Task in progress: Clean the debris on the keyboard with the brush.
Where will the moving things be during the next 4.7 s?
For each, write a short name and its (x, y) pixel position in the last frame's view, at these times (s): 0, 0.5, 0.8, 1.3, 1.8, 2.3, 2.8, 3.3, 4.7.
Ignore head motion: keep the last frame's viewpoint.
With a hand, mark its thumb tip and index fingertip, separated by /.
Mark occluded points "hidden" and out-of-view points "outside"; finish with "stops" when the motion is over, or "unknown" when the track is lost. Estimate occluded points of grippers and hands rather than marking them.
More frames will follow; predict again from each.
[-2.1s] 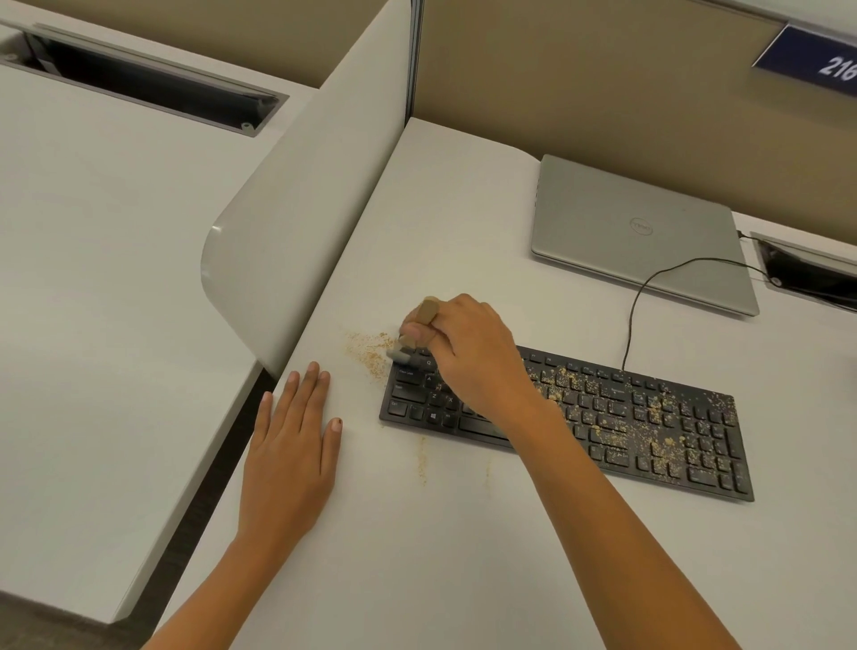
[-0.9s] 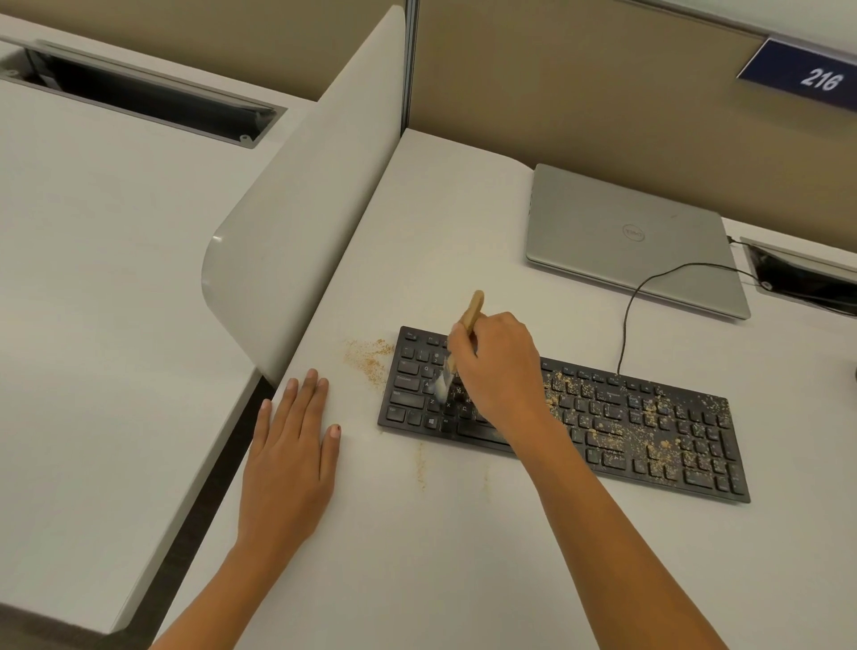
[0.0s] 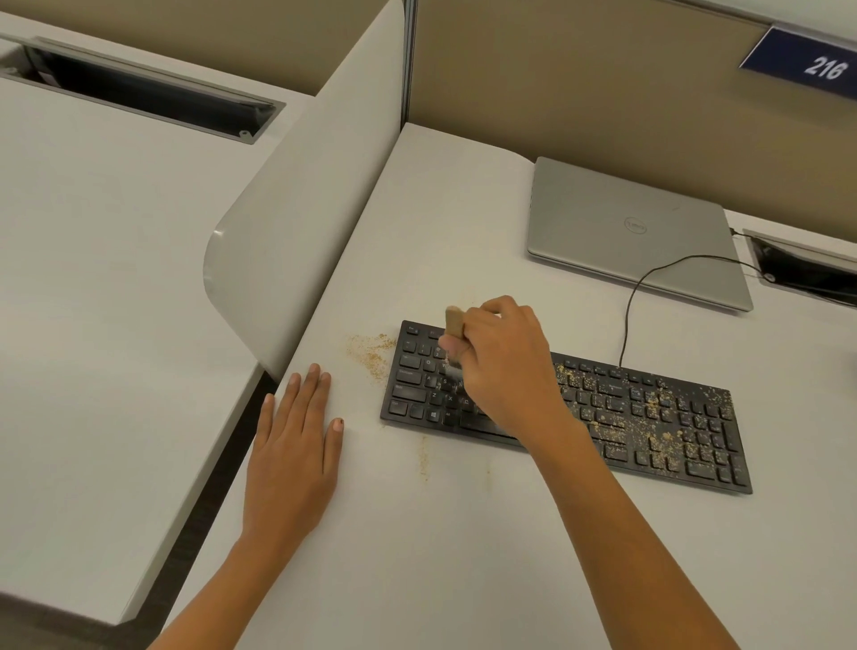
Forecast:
small wooden-handled brush: (454, 340) (463, 348) (463, 348) (465, 323) (444, 339) (479, 331) (472, 332) (486, 328) (480, 315)
right hand: (443, 334)/(448, 344) (464, 326)/(469, 369) (455, 326)/(467, 365) (470, 313)/(464, 343) (445, 327)/(444, 347) (481, 312)/(475, 353) (463, 330)/(467, 338) (487, 311)/(481, 341) (486, 305)/(480, 328)

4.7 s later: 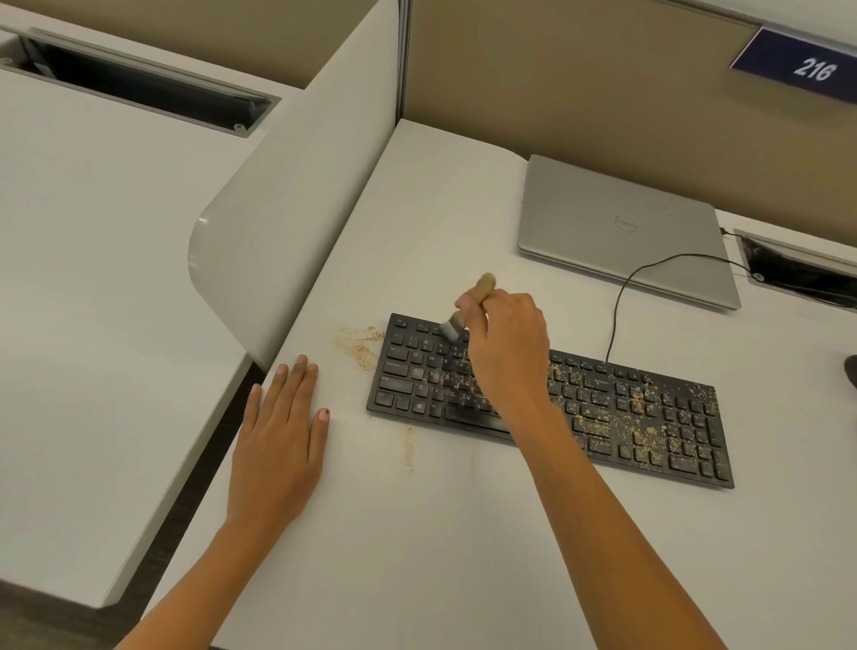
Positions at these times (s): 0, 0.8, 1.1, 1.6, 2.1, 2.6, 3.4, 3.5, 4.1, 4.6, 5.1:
small wooden-handled brush: (467, 307) (488, 323) (494, 322) (459, 332) (492, 336) (493, 336) (519, 330) (511, 332) (502, 343) (499, 337) (467, 328)
right hand: (473, 297)/(467, 321) (488, 301)/(484, 340) (494, 305)/(488, 342) (453, 319)/(452, 340) (490, 315)/(493, 344) (488, 315)/(490, 349) (520, 316)/(515, 351) (516, 316)/(511, 349) (502, 318)/(496, 354) (497, 319)/(501, 355) (467, 319)/(466, 358)

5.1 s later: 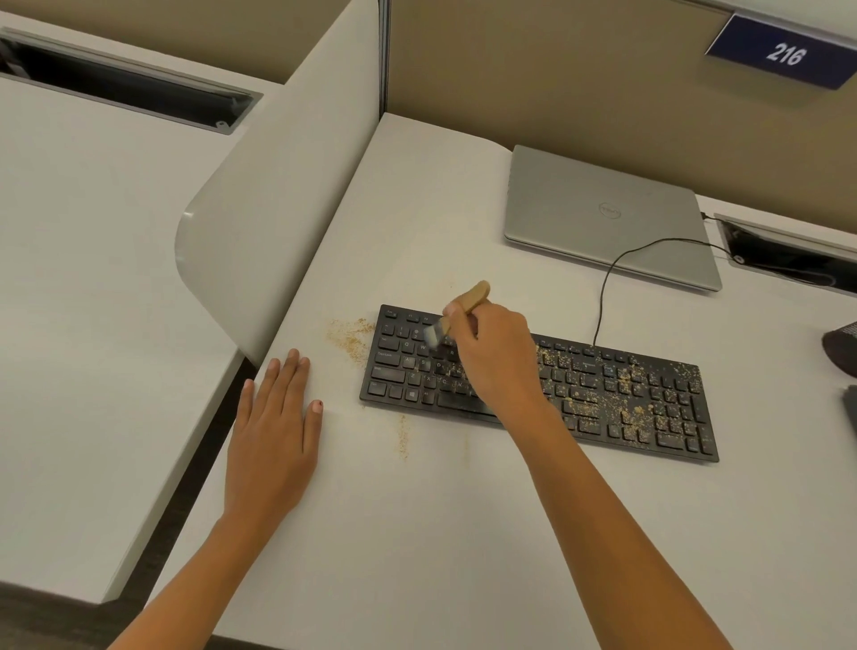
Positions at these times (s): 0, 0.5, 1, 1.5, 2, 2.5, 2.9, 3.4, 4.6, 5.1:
small wooden-handled brush: (455, 314) (431, 322) (441, 329) (433, 344) (438, 332) (460, 339) (437, 360) (455, 349) (455, 378) (461, 386)
right hand: (455, 305)/(456, 343) (430, 309)/(426, 338) (443, 312)/(449, 349) (436, 323)/(439, 363) (437, 314)/(435, 326) (456, 323)/(460, 361) (431, 354)/(434, 368) (448, 339)/(445, 370) (455, 361)/(452, 398) (456, 376)/(449, 405)

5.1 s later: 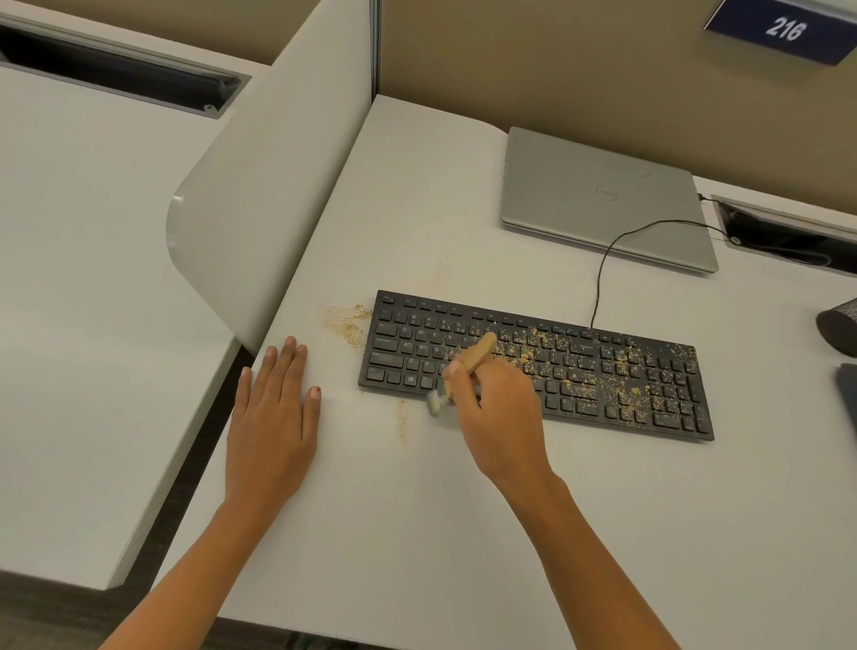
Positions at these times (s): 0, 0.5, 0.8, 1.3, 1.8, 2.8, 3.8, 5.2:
small wooden-handled brush: (461, 370) (457, 359) (450, 361) (454, 363) (467, 362) (488, 353) (481, 332) (557, 385)
right hand: (455, 360)/(449, 389) (454, 356)/(440, 368) (446, 348)/(447, 392) (454, 351)/(452, 392) (462, 353)/(456, 382) (492, 336)/(480, 362) (482, 318)/(475, 353) (555, 377)/(542, 382)

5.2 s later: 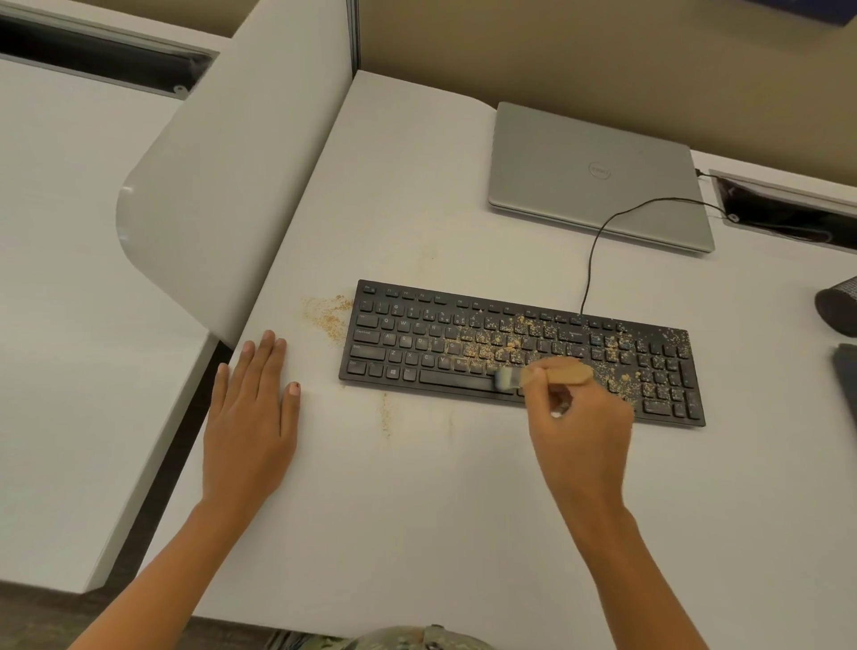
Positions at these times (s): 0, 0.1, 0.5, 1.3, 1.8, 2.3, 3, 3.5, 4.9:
small wooden-handled brush: (542, 377) (518, 374) (559, 399) (567, 387) (591, 401) (575, 394) (462, 320) (475, 315) (448, 332)
right hand: (540, 369)/(527, 374) (503, 368)/(490, 372) (559, 393)/(546, 394) (564, 375)/(547, 393) (593, 394)/(577, 397) (593, 390)/(574, 389) (470, 311)/(455, 322) (480, 304)/(466, 317) (455, 308)/(452, 328)

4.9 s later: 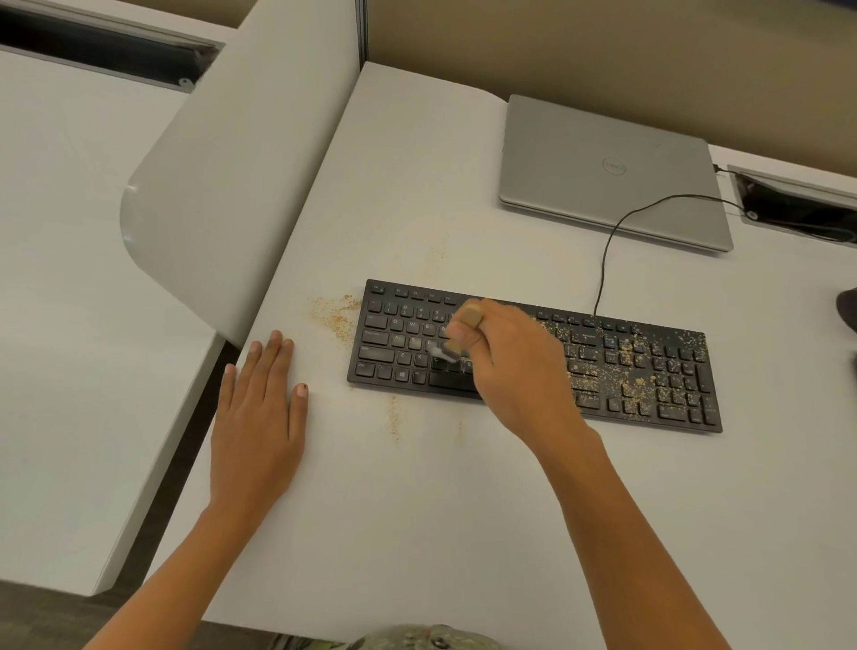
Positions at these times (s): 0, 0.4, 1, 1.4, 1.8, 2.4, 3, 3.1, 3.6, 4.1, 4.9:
small wooden-handled brush: (457, 335) (487, 326) (472, 313) (460, 343) (493, 340) (472, 345) (506, 350) (531, 348) (501, 333) (528, 320) (548, 342)
right hand: (464, 311)/(460, 331) (492, 298)/(483, 327) (480, 300)/(472, 331) (467, 328)/(467, 346) (497, 318)/(488, 342) (472, 337)/(465, 363) (517, 335)/(514, 355) (542, 333)/(535, 352) (499, 325)/(480, 335) (531, 312)/(515, 318) (552, 320)/(549, 355)

